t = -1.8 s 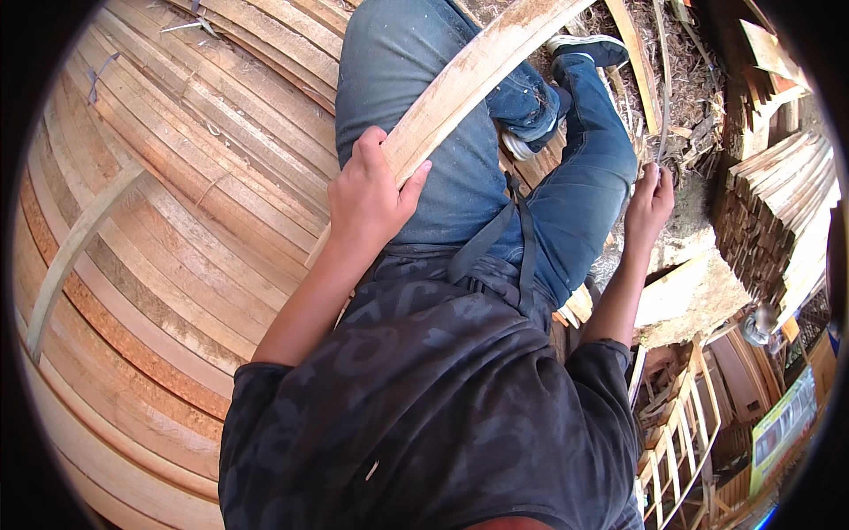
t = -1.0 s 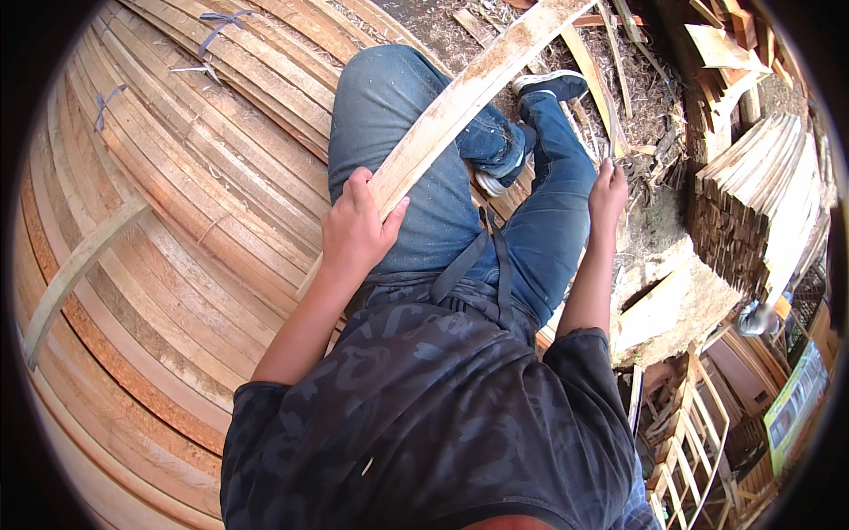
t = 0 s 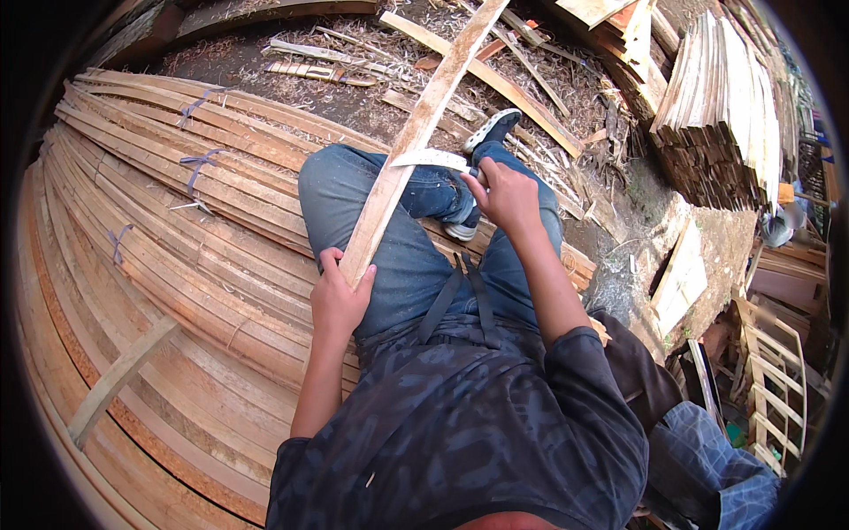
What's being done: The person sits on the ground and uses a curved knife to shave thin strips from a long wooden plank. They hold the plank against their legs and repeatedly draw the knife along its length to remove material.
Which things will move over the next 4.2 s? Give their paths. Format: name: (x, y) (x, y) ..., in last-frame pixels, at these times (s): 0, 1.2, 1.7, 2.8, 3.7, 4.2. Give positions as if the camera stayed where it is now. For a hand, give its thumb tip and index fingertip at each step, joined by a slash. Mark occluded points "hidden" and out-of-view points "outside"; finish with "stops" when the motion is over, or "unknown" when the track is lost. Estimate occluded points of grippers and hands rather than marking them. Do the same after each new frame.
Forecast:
long pale wooden plank: (402, 162) (398, 187) (380, 219) (373, 209) (380, 208) (385, 216)
curved knife with wooden handle: (444, 160) (468, 190) (433, 136) (402, 233) (409, 224) (576, 86)
left hand: (373, 264)/(341, 254) (376, 271)/(342, 253) (374, 309)/(328, 274) (365, 282)/(370, 304) (377, 279)/(370, 299) (382, 277)/(370, 298)
right hand: (459, 184)/(483, 187) (454, 215)/(466, 232) (400, 176)/(424, 189) (426, 242)/(443, 232) (438, 238)/(452, 226) (575, 116)/(588, 121)

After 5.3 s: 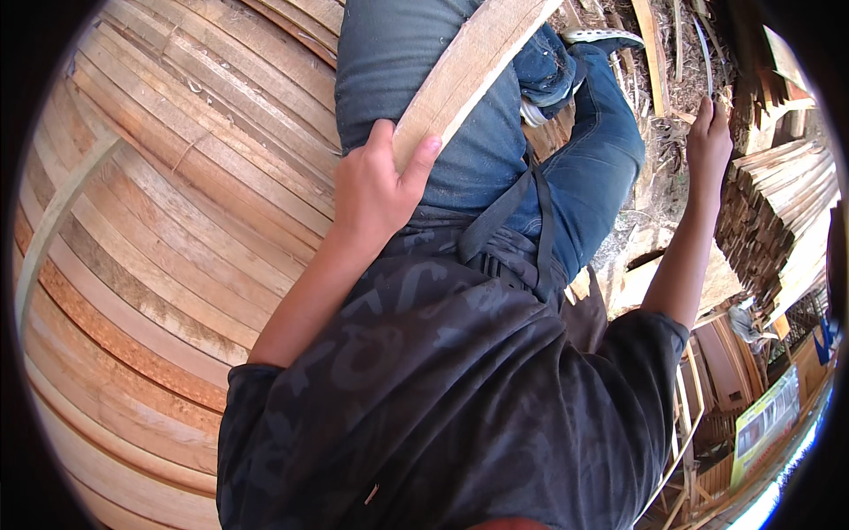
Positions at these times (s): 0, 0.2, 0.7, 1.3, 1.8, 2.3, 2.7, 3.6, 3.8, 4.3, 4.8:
long pale wooden plank: (478, 56) (471, 62) (479, 48) (473, 66) (460, 71) (470, 61) (466, 45) (460, 54) (455, 55) (441, 55) (443, 40)
curved knife with wooden handle: (707, 73) (648, 80) (502, 87) (645, 93) (544, 54) (640, 87) (637, 49) (562, 72) (530, 77) (495, 71) (573, 79)
left hand: (438, 134)/(399, 152) (439, 136)/(399, 156) (433, 134)/(400, 152) (442, 135)/(399, 154) (442, 138)/(397, 154) (439, 139)/(396, 155) (431, 136)/(396, 150) (363, 65)/(445, 141) (348, 64)/(441, 142) (301, 81)/(430, 132) (436, 133)/(477, 126)
right hand: (700, 96)/(699, 101) (645, 112)/(640, 115) (536, 125)/(556, 123) (645, 133)/(643, 132) (580, 92)/(596, 92) (639, 123)/(637, 124) (635, 62)/(641, 58) (537, 88)/(529, 98) (512, 109)/(514, 110) (483, 121)/(486, 113) (504, 151)/(528, 133)

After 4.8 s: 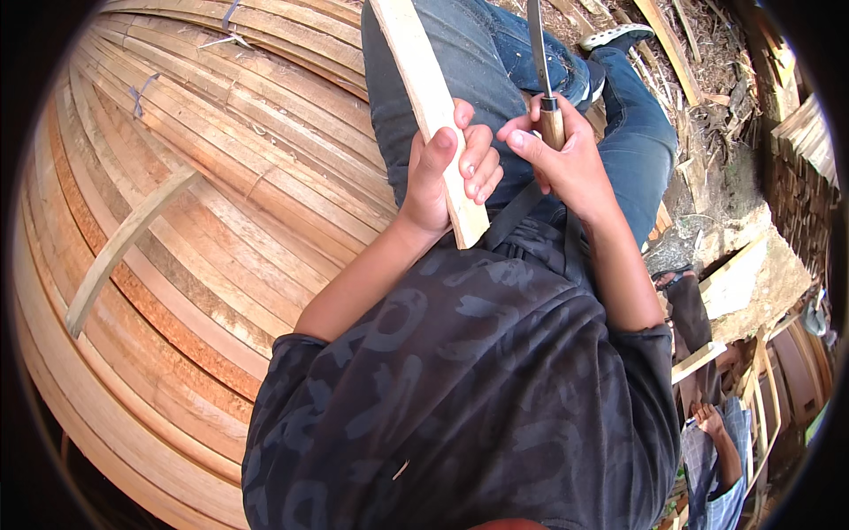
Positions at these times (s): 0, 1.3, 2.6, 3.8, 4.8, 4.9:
long pale wooden plank: (414, 60) (451, 55) outside (482, 54) (436, 50) (435, 54)
curved knife with wooden handle: (541, 64) (659, 69) (753, 134) (589, 31) outside outside
left hand: (421, 125)/(466, 120) (328, 61)/(356, 10) (410, 12)/outside (456, 118)/(430, 112) (429, 142)/(401, 133) (433, 141)/(402, 132)
right hand: (497, 138)/(524, 123) (632, 134)/(644, 113) (739, 142)/(724, 141) (608, 73)/(611, 77) (545, 10)/(568, 15) (543, 7)/(566, 11)

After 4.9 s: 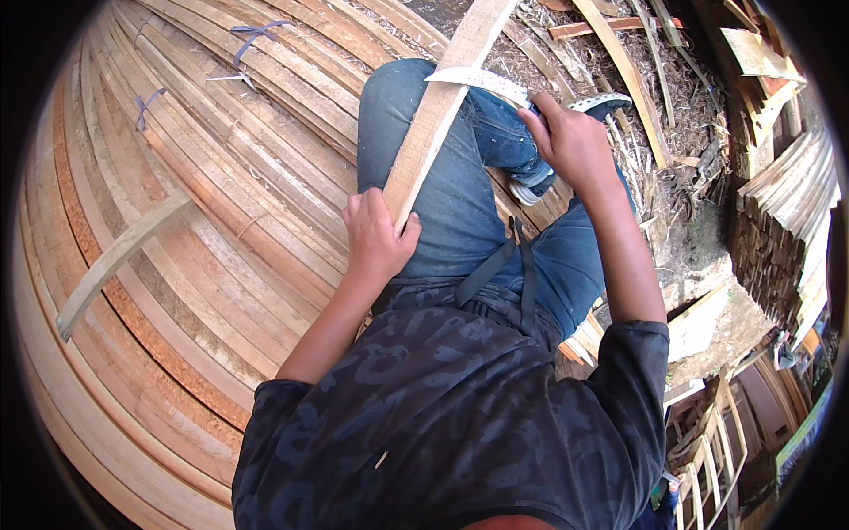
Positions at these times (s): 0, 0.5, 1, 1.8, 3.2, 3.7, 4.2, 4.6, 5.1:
long pale wooden plank: (424, 136) (433, 128) (433, 127) (438, 123) (434, 124) (430, 130) (435, 116) (424, 124) (417, 129)
curved knife with wooden handle: (494, 83) (536, 69) (508, 65) (639, 26) (522, 70) (491, 63) (587, 49) (490, 63) (454, 99)
left hand: (412, 216)/(387, 205) (427, 208)/(391, 202) (430, 203)/(394, 197) (433, 199)/(398, 195) (431, 197)/(397, 192) (429, 197)/(395, 192) (427, 196)/(394, 194) (423, 196)/(392, 194) (419, 196)/(388, 193)
right hand: (526, 107)/(546, 109) (557, 101)/(573, 109) (535, 86)/(563, 85) (648, 60)/(655, 62) (547, 107)/(555, 103) (515, 98)/(532, 97) (598, 85)/(606, 86) (514, 96)/(526, 90) (494, 110)/(509, 103)

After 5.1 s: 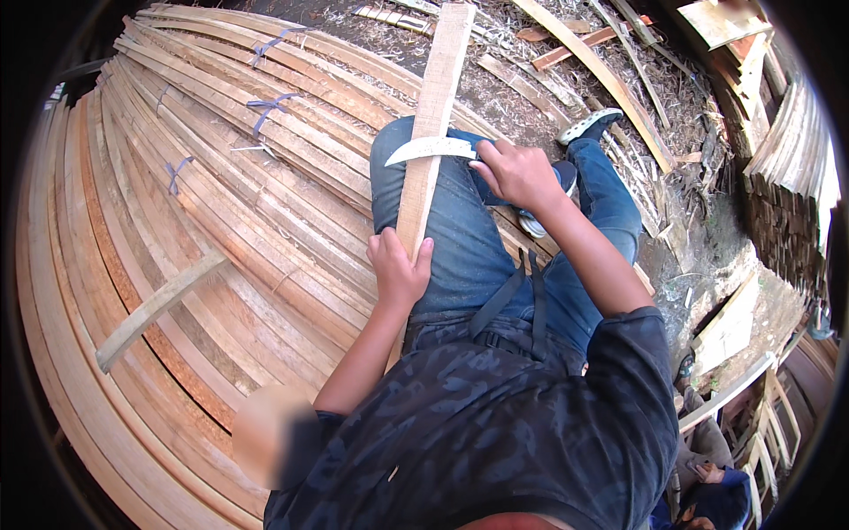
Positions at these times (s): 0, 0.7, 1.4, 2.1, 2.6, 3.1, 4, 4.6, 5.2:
long pale wooden plank: (421, 179) (417, 173) (424, 164) (418, 165) (423, 160) (420, 164) (422, 165) (423, 159) (435, 166)
curved knife with wooden handle: (446, 147) (458, 119) (483, 94) (534, 123) (577, 52) (474, 95) (485, 78) (555, 157) (483, 102)
right hand: (482, 150)/(495, 141) (489, 136)/(498, 128) (500, 114)/(513, 109) (535, 130)/(539, 132) (560, 70)/(564, 77) (490, 111)/(503, 104) (525, 92)/(534, 96) (545, 167)/(554, 175) (521, 98)/(535, 107)

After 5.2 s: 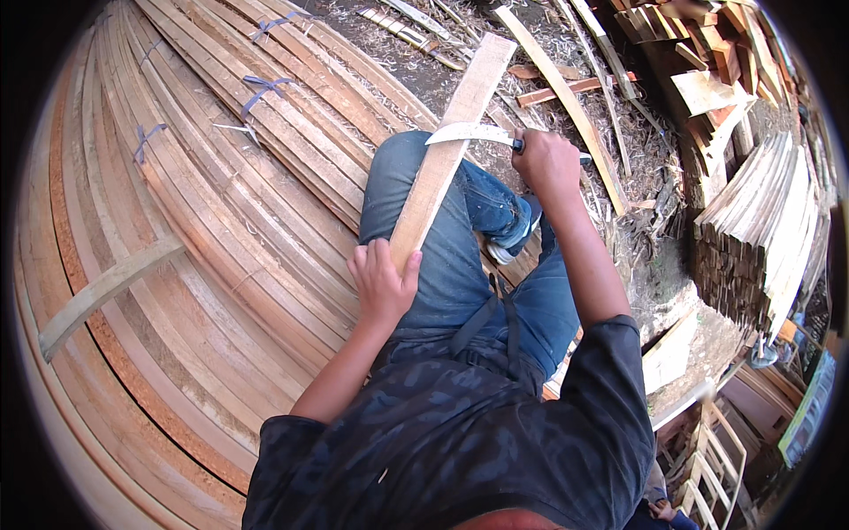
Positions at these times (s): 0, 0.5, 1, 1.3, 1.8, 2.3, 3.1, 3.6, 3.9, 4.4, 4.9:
curved knife with wooden handle: (486, 132) (538, 73) (485, 117) (625, 104) (540, 166) (520, 75) (506, 84) (490, 101) (517, 69) (489, 101) (480, 112)
right hand: (523, 137)/(533, 147) (569, 92)/(578, 90) (528, 110)/(546, 120) (629, 129)/(640, 135) (529, 175)/(535, 196) (544, 87)/(553, 97) (533, 103)/(543, 114) (530, 95)/(541, 108) (541, 95)/(550, 99) (529, 101)/(541, 110) (516, 112)/(526, 124)

